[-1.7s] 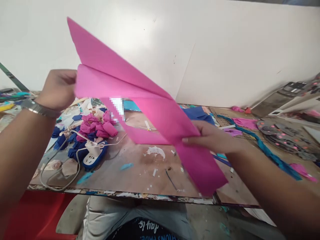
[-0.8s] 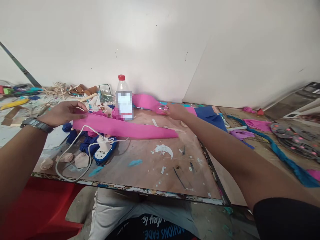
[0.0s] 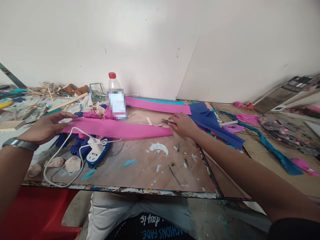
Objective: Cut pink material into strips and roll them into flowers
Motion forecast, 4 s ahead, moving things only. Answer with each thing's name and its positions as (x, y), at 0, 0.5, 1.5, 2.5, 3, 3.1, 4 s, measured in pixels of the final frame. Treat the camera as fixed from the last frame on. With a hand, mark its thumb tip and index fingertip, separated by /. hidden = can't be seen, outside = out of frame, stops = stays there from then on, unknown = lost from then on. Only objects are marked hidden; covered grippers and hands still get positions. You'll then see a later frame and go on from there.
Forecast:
pink fabric strip: (120, 129) (121, 124) (126, 120) (130, 133) (119, 131) (120, 132) (116, 132)
left hand: (75, 126)/(75, 117) (67, 125)/(65, 116) (79, 109)/(77, 113) (88, 118)/(82, 120) (77, 97)/(72, 93) (101, 106)/(100, 98) (167, 168)/(162, 148)
right hand: (168, 125)/(167, 122) (166, 128)/(168, 130) (173, 124)/(177, 126) (177, 141)/(178, 136) (167, 141)/(165, 129) (167, 139)/(166, 128) (165, 139)/(166, 140)

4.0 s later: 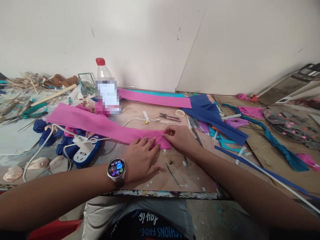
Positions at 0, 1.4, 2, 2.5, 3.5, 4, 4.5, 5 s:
left hand: (165, 167)/(160, 145) (167, 163)/(163, 140) (167, 164)/(164, 141) (165, 164)/(162, 142) (166, 166)/(162, 142) (165, 166)/(162, 142) (166, 167)/(163, 142) (167, 170)/(167, 146)

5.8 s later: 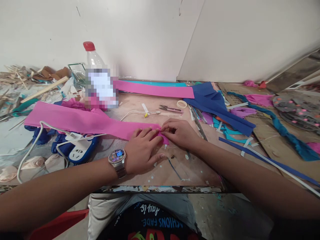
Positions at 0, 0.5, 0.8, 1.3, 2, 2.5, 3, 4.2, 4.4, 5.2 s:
left hand: (167, 155)/(162, 141) (166, 155)/(161, 141) (164, 153)/(161, 135) (164, 153)/(159, 139) (163, 152)/(160, 131) stops
right hand: (162, 131)/(160, 132) (162, 132)/(159, 134) (163, 132)/(159, 135) (163, 133)/(157, 134) (163, 132)/(158, 134) (163, 132)/(158, 134) (168, 131)/(159, 134) stops

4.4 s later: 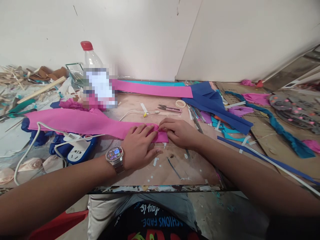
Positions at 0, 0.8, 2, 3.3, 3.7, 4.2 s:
right hand: (168, 131)/(157, 132) (167, 131)/(156, 131) (167, 130)/(155, 124) (170, 133)/(157, 129) stops

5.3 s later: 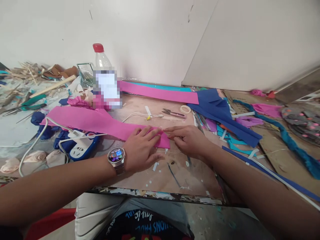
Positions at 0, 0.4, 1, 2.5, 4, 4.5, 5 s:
right hand: (175, 136)/(167, 140) (175, 133)/(169, 136) (168, 132)/(166, 131) (170, 135)/(160, 136) (169, 139)/(159, 136) (170, 137)/(161, 134) (167, 136)/(160, 134)

